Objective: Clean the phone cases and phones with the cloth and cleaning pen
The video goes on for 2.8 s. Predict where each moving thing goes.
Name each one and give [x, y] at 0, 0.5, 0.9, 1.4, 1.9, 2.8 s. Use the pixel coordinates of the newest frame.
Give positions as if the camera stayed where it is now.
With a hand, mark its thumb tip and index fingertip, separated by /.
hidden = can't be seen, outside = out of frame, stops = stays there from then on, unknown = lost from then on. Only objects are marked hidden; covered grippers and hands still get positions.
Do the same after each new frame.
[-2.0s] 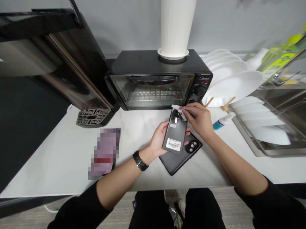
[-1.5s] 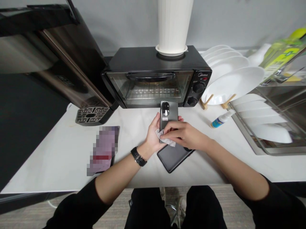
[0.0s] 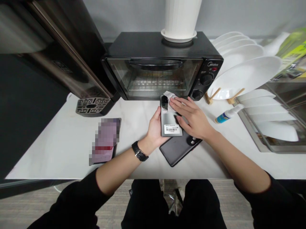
gray smartphone with barcode sticker: [171, 118] [165, 110] [173, 119] [171, 114] [174, 123] [173, 119]
light gray cleaning cloth: [170, 100] [159, 123] [177, 97] [164, 128] [168, 104] [176, 101]
left hand: [163, 107]/[173, 105] [151, 101]/[174, 103] [161, 105]/[179, 105] [155, 103]/[180, 106] [161, 106]/[180, 107] [159, 105]/[178, 103]
right hand: [177, 117]/[167, 103] [169, 136]/[157, 130] [175, 117]/[170, 101] [173, 145]/[163, 133] [172, 138]/[164, 111] [173, 124]/[175, 95]

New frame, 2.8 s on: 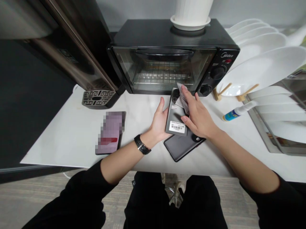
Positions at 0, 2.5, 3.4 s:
gray smartphone with barcode sticker: [178, 114] [174, 106] [172, 106]
light gray cleaning cloth: [183, 95] [170, 120] [170, 117]
left hand: [164, 99]/[184, 98] [156, 95]/[181, 97] [155, 95]/[179, 98]
right hand: [179, 119]/[183, 88] [175, 141]/[165, 127] [176, 128]/[168, 121]

